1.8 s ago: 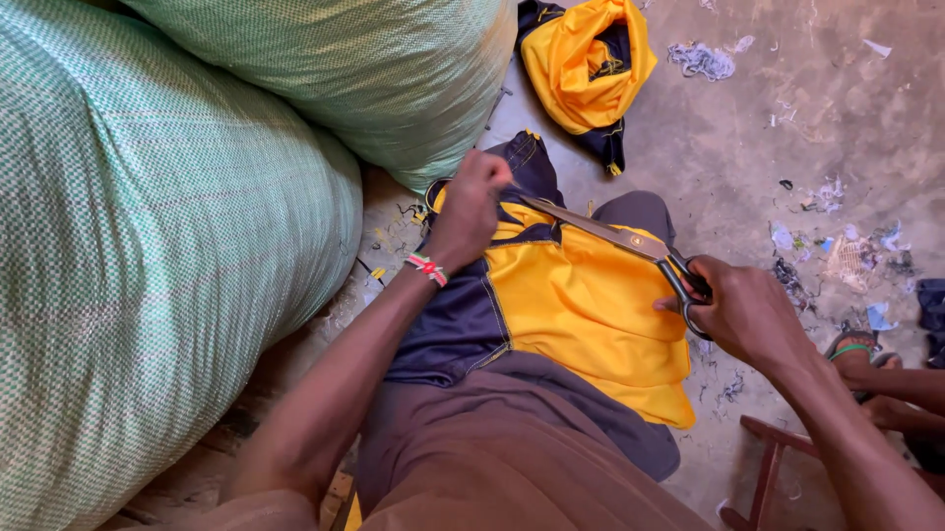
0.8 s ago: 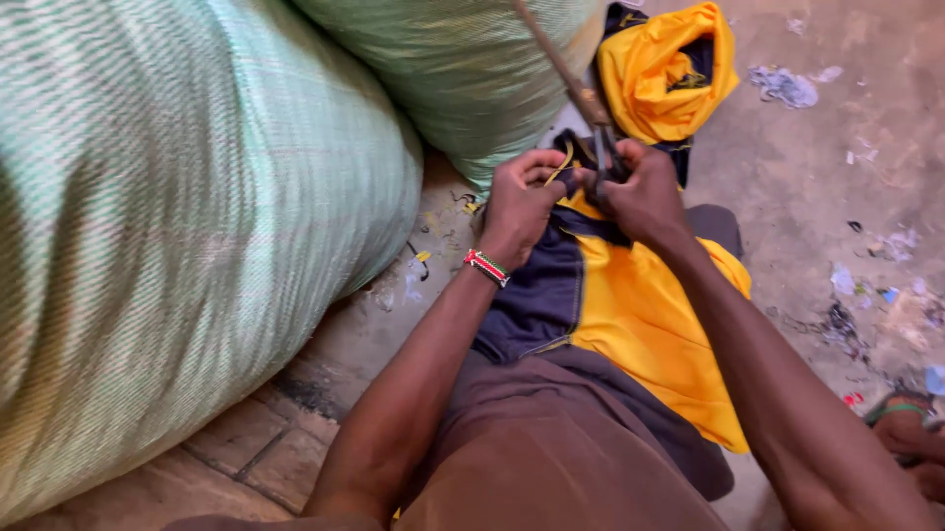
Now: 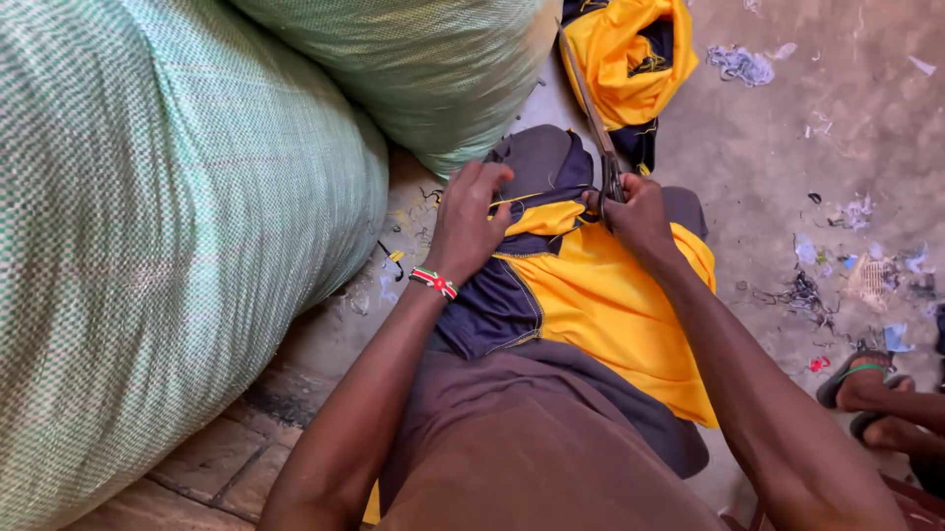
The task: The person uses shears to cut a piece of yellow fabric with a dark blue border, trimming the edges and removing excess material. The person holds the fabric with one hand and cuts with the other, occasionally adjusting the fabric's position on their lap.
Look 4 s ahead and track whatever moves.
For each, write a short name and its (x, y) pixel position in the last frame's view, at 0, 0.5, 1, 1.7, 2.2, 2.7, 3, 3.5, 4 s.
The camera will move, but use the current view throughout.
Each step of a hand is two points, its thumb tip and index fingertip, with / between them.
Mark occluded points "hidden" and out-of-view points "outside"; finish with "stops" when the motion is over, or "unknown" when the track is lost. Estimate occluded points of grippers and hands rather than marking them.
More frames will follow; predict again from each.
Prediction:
large black-handled shears: (604, 143) (639, 186) (658, 228) (656, 217) (653, 230) (671, 228) (649, 219) (629, 170) (656, 62)
yellow and navy shirt: (579, 295) (579, 297) (578, 303) (592, 299) (586, 304) (579, 301) (579, 301) (579, 301) (585, 272)
left hand: (503, 208)/(510, 176) (505, 206)/(511, 209) (514, 202)/(513, 204) (525, 207)/(531, 208) (512, 195)/(518, 193) (420, 133)/(421, 130) (364, 167)/(374, 165) (394, 241)/(375, 217) (488, 175)/(488, 161)
right hand: (586, 198)/(602, 201) (652, 263)/(695, 251) (706, 307)/(760, 288) (767, 284)/(769, 249) (753, 298)/(757, 273) (693, 312)/(756, 306) (666, 296)/(725, 294) (627, 244)/(656, 243) (645, 157)/(665, 140)

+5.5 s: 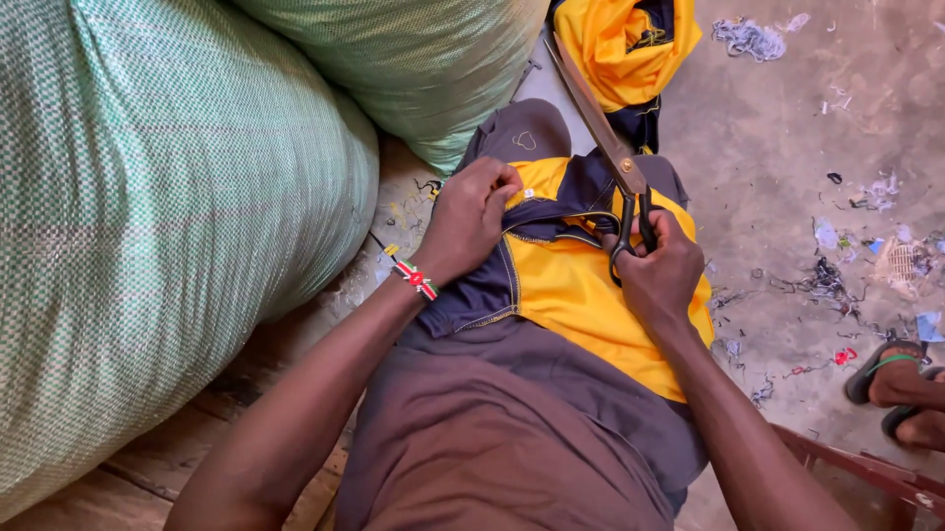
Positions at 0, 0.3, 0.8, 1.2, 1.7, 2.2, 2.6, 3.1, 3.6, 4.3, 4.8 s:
large black-handled shears: (626, 167) (621, 168) (635, 183) (674, 249) (677, 248) (678, 249) (639, 248) (667, 201) (602, 143) (714, 81) (657, 180)
yellow and navy shirt: (564, 286) (562, 286) (567, 287) (569, 291) (568, 289) (566, 286) (564, 289) (557, 279) (568, 278) (556, 257) (556, 257)
left hand: (516, 182)/(518, 190) (507, 215)/(516, 202) (534, 221)/(541, 206) (530, 202)/(523, 202) (524, 201)/(523, 198) (495, 186)/(499, 191) (495, 205)/(499, 204) (372, 273)/(340, 209) (479, 237)/(481, 210) (411, 137)/(411, 126) (404, 276)/(418, 284)
right hand: (604, 239)/(632, 231) (604, 240)/(630, 232) (629, 258)/(660, 240) (686, 322)/(729, 313) (726, 321)/(767, 318) (702, 328)/(766, 326) (695, 319)/(723, 300) (669, 281)/(709, 271) (616, 224)/(621, 205) (649, 179)/(669, 158) (623, 267)/(641, 249)

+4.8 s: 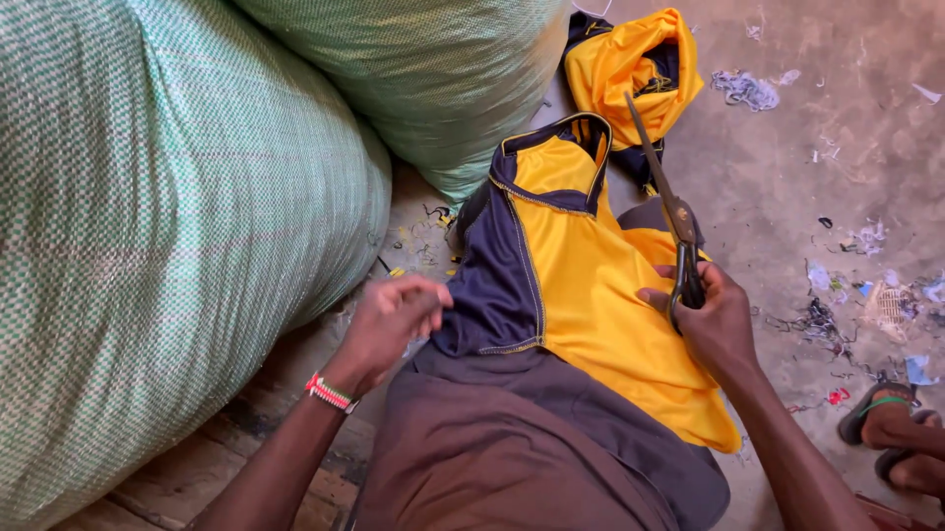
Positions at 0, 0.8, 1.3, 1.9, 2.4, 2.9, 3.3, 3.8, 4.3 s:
large black-handled shears: (679, 215) (692, 230) (896, 248) (668, 271) (731, 310) (730, 340) (716, 331) (704, 327) (696, 324)
yellow and navy shirt: (580, 288) (584, 279) (692, 282) (638, 245) (656, 290) (683, 292) (672, 294) (676, 286) (677, 281)
left hand: (437, 297)/(449, 306) (500, 286)/(466, 314) (564, 214)/(565, 231) (545, 245)/(548, 187) (652, 244)/(643, 184) (678, 259)/(673, 188) (678, 272)/(680, 198) (675, 280)/(682, 196) (666, 294)/(677, 221)
right hand: (645, 297)/(661, 280) (672, 294)/(686, 291) (823, 314)/(863, 308) (665, 347)/(702, 346) (709, 384)/(744, 391) (699, 412)/(740, 422) (683, 405)/(727, 408) (672, 402)/(704, 406) (658, 403)/(706, 411)

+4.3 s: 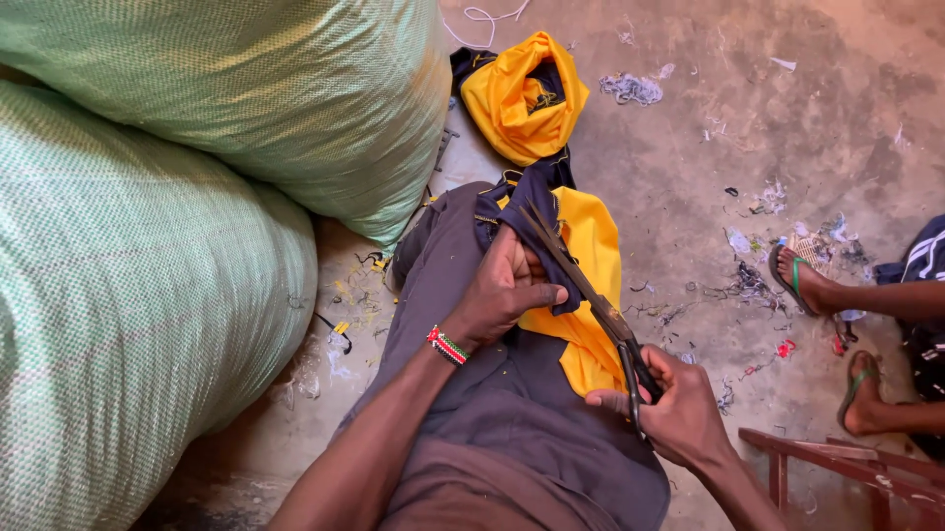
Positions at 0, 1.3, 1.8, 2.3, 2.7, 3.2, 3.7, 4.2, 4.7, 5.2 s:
large black-handled shears: (610, 316) (542, 193) (512, 207) (546, 195) (532, 204) (601, 290) (636, 350) (640, 312) (657, 242) (621, 264)
yellow and navy shirt: (576, 280) (527, 249) (529, 246) (523, 242) (467, 264) (497, 315) (514, 324) (495, 355) (509, 311) (629, 152)
left hand: (560, 298)/(557, 224) (471, 277)/(480, 259) (447, 256)/(451, 251) (411, 281)/(420, 259) (434, 270)/(428, 230) (314, 387)/(348, 373) (449, 235)/(447, 220) (391, 243)/(386, 207) (497, 121)/(490, 118) (419, 152)/(396, 203)
right hand: (591, 402)/(638, 399) (524, 269)/(544, 271) (506, 270)/(520, 280) (525, 267)/(547, 265) (499, 318)/(526, 303) (595, 359)/(622, 366) (615, 439)/(626, 425) (633, 395)/(643, 388) (650, 315)/(668, 310) (791, 323)/(829, 297)

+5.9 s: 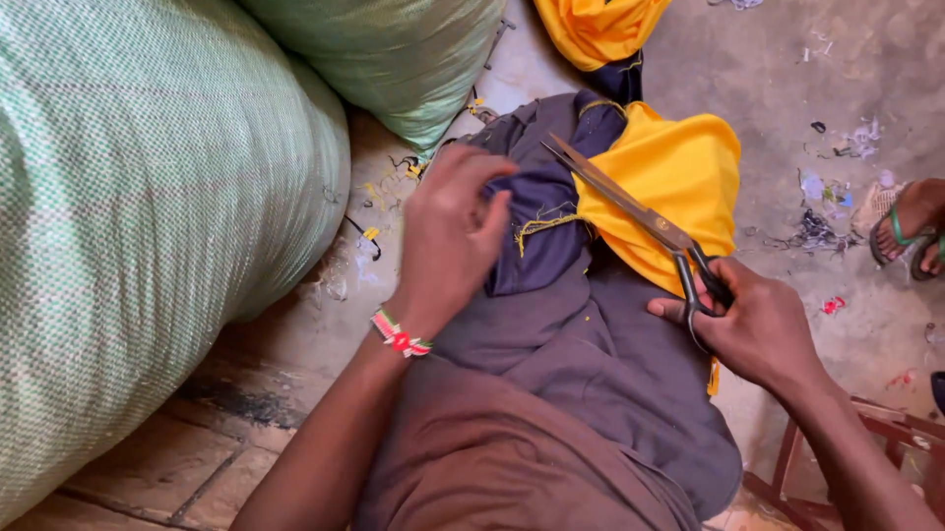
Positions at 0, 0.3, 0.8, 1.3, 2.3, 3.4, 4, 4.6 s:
large black-handled shears: (663, 229) (664, 227) (683, 235) (738, 270) (713, 263) (699, 256) (716, 260) (668, 275)
left hand: (500, 203)/(512, 177) (555, 231)/(565, 202) (553, 206)/(556, 216) (549, 213)/(553, 226) (540, 226)/(545, 221) (538, 224)/(547, 221) (508, 252)/(520, 230) (475, 240)/(483, 244)
right hand: (656, 311)/(716, 317) (654, 308)/(711, 311) (679, 320)/(728, 321) (779, 361)/(819, 349) (797, 340)/(818, 325) (754, 326)/(815, 309) (765, 342)/(816, 330) (759, 345)/(787, 336)

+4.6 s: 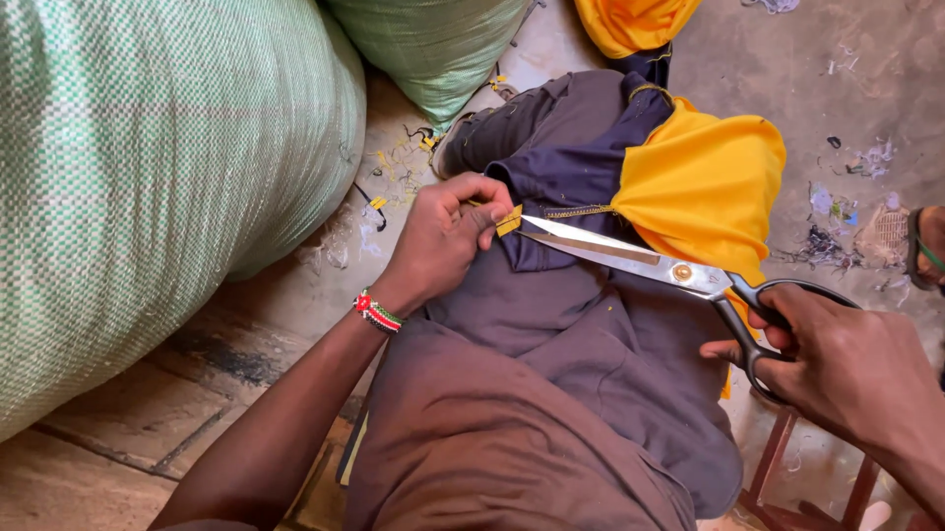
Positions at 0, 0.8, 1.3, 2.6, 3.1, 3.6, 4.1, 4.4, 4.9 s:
large black-handled shears: (682, 274) (719, 245) (687, 226) (725, 266) (705, 269) (689, 255) (703, 208) (614, 141) (587, 121)
yellow and navy shirt: (657, 184) (652, 182) (653, 176) (656, 189) (658, 194) (656, 195) (646, 192) (660, 173) (665, 153)
left hand: (500, 213)/(508, 218) (538, 201)/(538, 190) (512, 190)/(515, 190) (513, 231)/(529, 218) (521, 222)/(525, 221) (481, 215)/(492, 215) (480, 230)/(465, 228) (544, 246)/(532, 244) (535, 185)/(563, 136)
right hand: (766, 352)/(796, 345) (781, 330)/(806, 306) (778, 305)/(794, 266) (763, 355)/(809, 343) (751, 349)/(800, 333) (735, 333)/(783, 327) (694, 311)/(744, 320) (592, 252)/(603, 235) (567, 224)/(590, 212)

